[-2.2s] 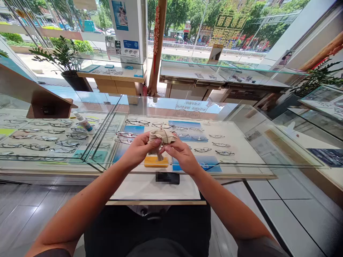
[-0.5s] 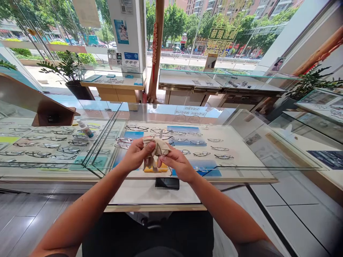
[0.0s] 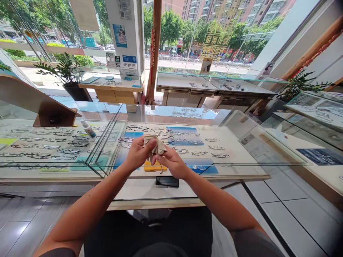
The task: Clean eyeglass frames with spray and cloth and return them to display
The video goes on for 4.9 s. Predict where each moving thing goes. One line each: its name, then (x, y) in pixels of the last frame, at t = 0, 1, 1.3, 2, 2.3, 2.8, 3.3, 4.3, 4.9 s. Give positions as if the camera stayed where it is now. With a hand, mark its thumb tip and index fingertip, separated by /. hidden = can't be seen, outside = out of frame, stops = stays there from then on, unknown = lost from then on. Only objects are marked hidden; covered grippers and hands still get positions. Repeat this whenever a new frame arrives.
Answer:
beige cleaning cloth: (154, 145) (97, 135) hidden hidden hidden hidden hidden hidden hidden
thin light metal eyeglasses: (160, 151) (160, 108) (164, 107) (178, 118) (173, 124) (168, 124) (163, 99) (163, 97) (163, 94)
left hand: (158, 141)/(156, 149) (110, 126)/(104, 121) (112, 126)/(119, 118) (165, 137)/(167, 95) (170, 137)/(174, 108) (167, 136)/(165, 114) (155, 111)/(142, 84) (153, 109)/(146, 84) (146, 103)/(134, 84)
right hand: (156, 157)/(152, 166) (168, 111)/(166, 125) (171, 111)/(169, 124) (183, 119)/(183, 137) (176, 126)/(179, 143) (188, 112)/(176, 127) (181, 114)/(190, 95) (183, 107)/(185, 92) (181, 105)/(186, 92)

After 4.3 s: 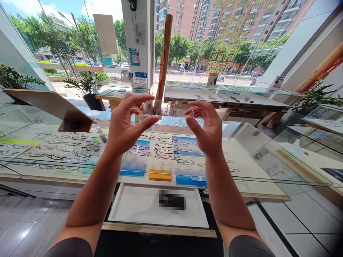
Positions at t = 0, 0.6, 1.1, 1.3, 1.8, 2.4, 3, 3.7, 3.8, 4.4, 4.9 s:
left hand: (160, 118)/(155, 99) (155, 113)/(145, 98) (155, 112)/(148, 99) (156, 112)/(148, 100) (160, 114)/(149, 102) (158, 114)/(148, 96) (156, 115)/(149, 95) (158, 117)/(145, 97) (158, 116)/(144, 97) (155, 112)/(147, 96) (158, 113)/(147, 96)
right hand: (185, 118)/(188, 105) (184, 115)/(188, 105) (183, 116)/(188, 104) (184, 116)/(190, 104) (186, 115)/(188, 104) (186, 117)/(192, 99) (182, 119)/(187, 101) (180, 116)/(183, 103) (179, 116)/(183, 103) (183, 116)/(187, 104) (182, 118)/(186, 103)

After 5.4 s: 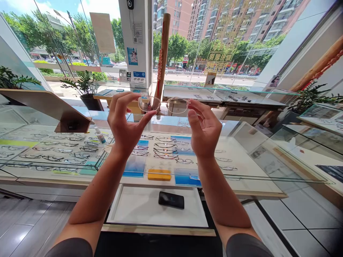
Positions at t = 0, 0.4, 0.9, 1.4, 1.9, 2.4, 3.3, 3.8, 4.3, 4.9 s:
thin light metal eyeglasses: (163, 104) (164, 106) (166, 108) (166, 111) (164, 111) (164, 117) (168, 110) (163, 114) (160, 123) (139, 137)
left hand: (156, 113)/(141, 97) (158, 114)/(142, 98) (160, 117)/(145, 100) (162, 122)/(146, 101) (161, 120)/(146, 100) (163, 125)/(152, 106) (162, 119)/(157, 109) (172, 122)/(168, 124) (154, 128)/(151, 131) (140, 140)/(139, 141)
right hand: (189, 112)/(188, 101) (193, 109)/(189, 105) (193, 110)/(192, 107) (193, 111)/(194, 108) (191, 110)/(190, 109) (186, 115)/(182, 112) (177, 115)/(175, 117) (168, 123)/(162, 120) (175, 120)/(173, 119) (180, 116)/(178, 119)

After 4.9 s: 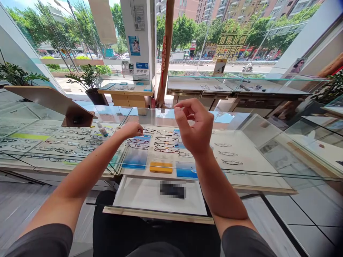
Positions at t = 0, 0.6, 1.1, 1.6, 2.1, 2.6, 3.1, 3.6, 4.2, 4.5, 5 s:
black-framed eyeglasses: (148, 131) (146, 130) (144, 125) (146, 104) (139, 105) (114, 111) (92, 117) (119, 122) (133, 131) (132, 135) (133, 129)
left hand: (141, 134)/(141, 135) (144, 130)/(144, 128) (148, 126)/(145, 128) (152, 104)/(155, 107) (149, 105)/(155, 111) (120, 113)/(142, 118) (107, 121)/(136, 125) (121, 129)/(129, 129) (147, 129)/(140, 133) (150, 133)/(144, 135) (149, 127)/(143, 130)
right hand: (177, 109)/(175, 112) (177, 109)/(174, 113) (180, 108)/(177, 112) (165, 118)/(165, 120) (151, 129)/(151, 126) (144, 141)/(149, 137) (142, 149)/(146, 145) (147, 143)/(147, 142) (153, 141)/(152, 143) (153, 145)/(152, 144) (155, 139)/(155, 142)

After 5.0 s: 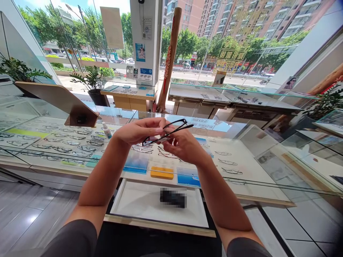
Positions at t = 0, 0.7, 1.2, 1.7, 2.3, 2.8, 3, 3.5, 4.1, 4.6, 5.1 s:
black-framed eyeglasses: (167, 133) (170, 129) (171, 124) (172, 125) (174, 117) (154, 103) (156, 104) (170, 120) (172, 123) (171, 121) (170, 116)
left hand: (164, 131)/(156, 134) (171, 127)/(159, 132) (170, 122)/(162, 128) (170, 122)/(163, 128) (174, 120)/(168, 121) (154, 101)/(148, 106) (159, 105)/(153, 109) (174, 121)/(167, 124) (173, 126)/(169, 128) (169, 121)/(164, 122) (166, 116)/(162, 118)
right hand: (163, 143)/(163, 146) (158, 138)/(160, 140) (161, 133)/(163, 136) (164, 133)/(165, 135) (176, 123)/(177, 127) (185, 120)/(184, 121) (177, 128)/(176, 131) (177, 121)/(177, 125) (174, 123)/(176, 127) (181, 120)/(181, 124) (190, 118)/(189, 118)

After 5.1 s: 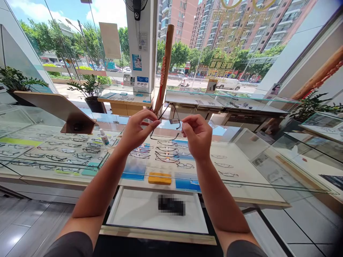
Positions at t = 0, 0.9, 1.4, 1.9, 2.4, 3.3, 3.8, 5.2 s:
black-framed eyeglasses: (165, 122) (166, 123) (165, 125) (164, 128) (171, 126) (172, 126) (168, 130) (177, 124)
small white spray bottle with blue label: (104, 137) (104, 137) (104, 137) (104, 137) (103, 137) (118, 107) (146, 123) hidden
left hand: (162, 122)/(158, 124) (166, 126)/(162, 127) (166, 127)/(161, 129) (159, 125)/(156, 126) (113, 133)/(103, 128) (116, 98)/(118, 98) (144, 105)/(148, 126) unknown
right hand: (184, 123)/(182, 123) (170, 131)/(167, 135) (163, 131)/(163, 134) (158, 135)/(157, 132) (167, 131)/(163, 129) (167, 130)/(164, 129) (166, 133)/(158, 133) (176, 122)/(167, 122)

